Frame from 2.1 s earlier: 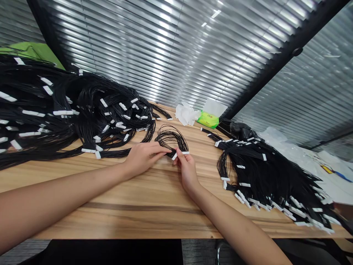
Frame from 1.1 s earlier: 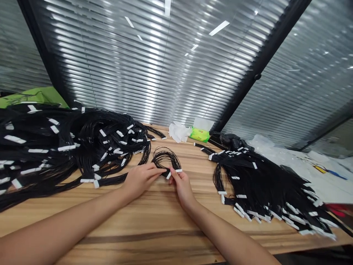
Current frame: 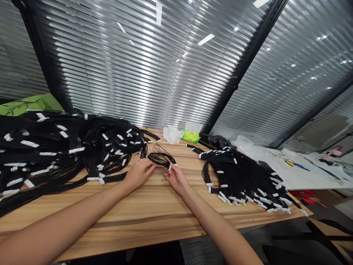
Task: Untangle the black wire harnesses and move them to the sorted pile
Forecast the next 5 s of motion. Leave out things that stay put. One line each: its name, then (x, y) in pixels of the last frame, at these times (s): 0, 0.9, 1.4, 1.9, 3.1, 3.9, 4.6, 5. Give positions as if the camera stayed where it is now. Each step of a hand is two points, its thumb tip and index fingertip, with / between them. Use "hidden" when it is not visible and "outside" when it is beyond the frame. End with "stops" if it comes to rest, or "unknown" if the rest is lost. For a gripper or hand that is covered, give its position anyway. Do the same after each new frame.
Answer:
black wire harness with white connectors: (161, 158) (145, 176) (143, 176) (141, 178) (150, 167) (161, 156) (158, 155) (156, 156)
left hand: (155, 165)/(155, 168) (152, 167)/(152, 163) (151, 175)/(153, 169) (153, 165)/(154, 169) (158, 166)/(158, 164) (154, 163)/(158, 156) (158, 168)/(161, 168) (159, 170)/(159, 169)
right hand: (170, 162)/(169, 164) (164, 175)/(161, 178) (161, 175)/(158, 179) (158, 176)/(153, 181) (164, 169)/(160, 172) (169, 163)/(164, 165) (165, 165)/(162, 169) (163, 167)/(160, 170)

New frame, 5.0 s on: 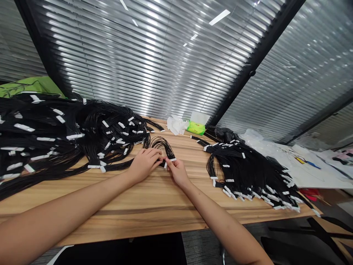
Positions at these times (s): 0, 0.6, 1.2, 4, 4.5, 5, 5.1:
black wire harness with white connectors: (159, 146) (165, 149) (171, 147) (144, 168) (144, 169) (153, 158) (156, 153)
left hand: (162, 161)/(162, 160) (160, 160)/(157, 162) (158, 159)/(164, 156) (156, 153)/(157, 153) (155, 156)/(155, 155) unknown
right hand: (166, 159)/(163, 161) (175, 152)/(173, 152) (181, 152)/(182, 153) (161, 168)/(156, 173) (160, 168)/(156, 172) (167, 161)/(162, 164) (169, 158)/(164, 161)

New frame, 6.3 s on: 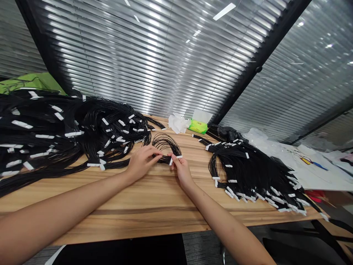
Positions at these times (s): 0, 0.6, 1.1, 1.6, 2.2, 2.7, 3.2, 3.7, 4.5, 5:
black wire harness with white connectors: (165, 145) (164, 148) (162, 148) (162, 147) (162, 148) (159, 148) (165, 148) (169, 150) (148, 170) (144, 171)
left hand: (160, 155)/(161, 154) (162, 159)/(163, 158) (163, 160)/(163, 160) (163, 161)/(163, 160) (163, 160)/(163, 159) (162, 163)/(159, 164) (161, 159)/(159, 161) (161, 161)/(168, 156) (159, 155)/(162, 155) unknown
right hand: (172, 154)/(167, 157) (170, 156)/(166, 159) (169, 156)/(164, 159) (168, 157)/(164, 160) (167, 158)/(164, 162) (165, 160)/(163, 164) (175, 152)/(173, 151) (178, 154)/(179, 153) (166, 169)/(163, 172) (162, 167)/(158, 172)

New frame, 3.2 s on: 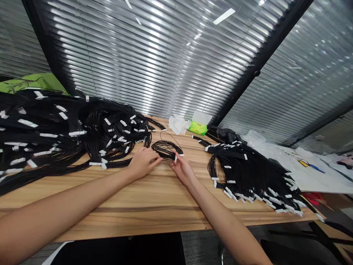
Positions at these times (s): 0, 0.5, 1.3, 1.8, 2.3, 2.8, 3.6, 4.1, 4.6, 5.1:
black wire harness with white connectors: (166, 149) (169, 150) (149, 169) (145, 171) (154, 160) (163, 148) (166, 149) (161, 151) (158, 153) (159, 152)
left hand: (162, 158)/(159, 161) (161, 160)/(169, 156) (160, 155)/(163, 155) unknown
right hand: (176, 152)/(173, 152) (178, 154)/(179, 154) (167, 168)/(164, 171) (162, 167)/(158, 171) (169, 159)/(166, 161) (173, 154)/(170, 155) (172, 154)/(168, 156) (168, 156)/(164, 160) (173, 154)/(173, 153) (173, 155)/(180, 158)

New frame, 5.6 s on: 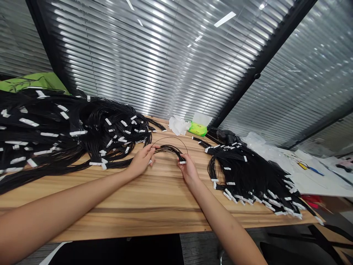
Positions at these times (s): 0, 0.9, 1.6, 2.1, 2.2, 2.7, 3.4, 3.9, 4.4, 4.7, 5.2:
black wire harness with white connectors: (167, 149) (162, 150) (139, 132) (92, 119) (95, 121) hidden hidden hidden hidden hidden hidden
black wire harness with white connectors: (211, 166) (211, 166) (211, 166) (211, 166) (211, 166) (211, 166) (211, 166) (217, 166) (238, 156) (272, 156) (248, 166)
left hand: (155, 148)/(160, 146) (152, 146)/(153, 144) (141, 140)/(149, 142) (146, 142)/(151, 140) unknown
right hand: (180, 154)/(185, 156) (176, 154)/(174, 152) (151, 119)/(144, 121) (98, 119)/(84, 113) (101, 124)/(89, 117) (145, 142)/(139, 134) (245, 164)/(246, 160) (215, 163)/(216, 158) (234, 160)/(235, 154) (254, 159)/(252, 150) (228, 157)/(218, 150)

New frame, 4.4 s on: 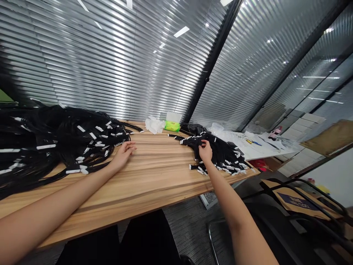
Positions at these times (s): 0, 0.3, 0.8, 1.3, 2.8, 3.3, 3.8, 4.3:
black wire harness with white connectors: (203, 141) (220, 134) (204, 142) (162, 148) (141, 145) (138, 146) stops
left hand: (135, 147)/(134, 143) (135, 147)/(135, 144) (136, 146)/(136, 144) (139, 150)/(145, 149) (139, 147)/(139, 142) (138, 150)/(144, 146) (136, 154)/(146, 146) (136, 153)/(145, 147)
right hand: (202, 146)/(202, 141) (211, 140)/(210, 135) (192, 141)/(186, 138) (147, 150)/(141, 143) (143, 159)/(141, 159) (140, 158)/(140, 163) (142, 158)/(141, 162) (142, 159)/(144, 166)

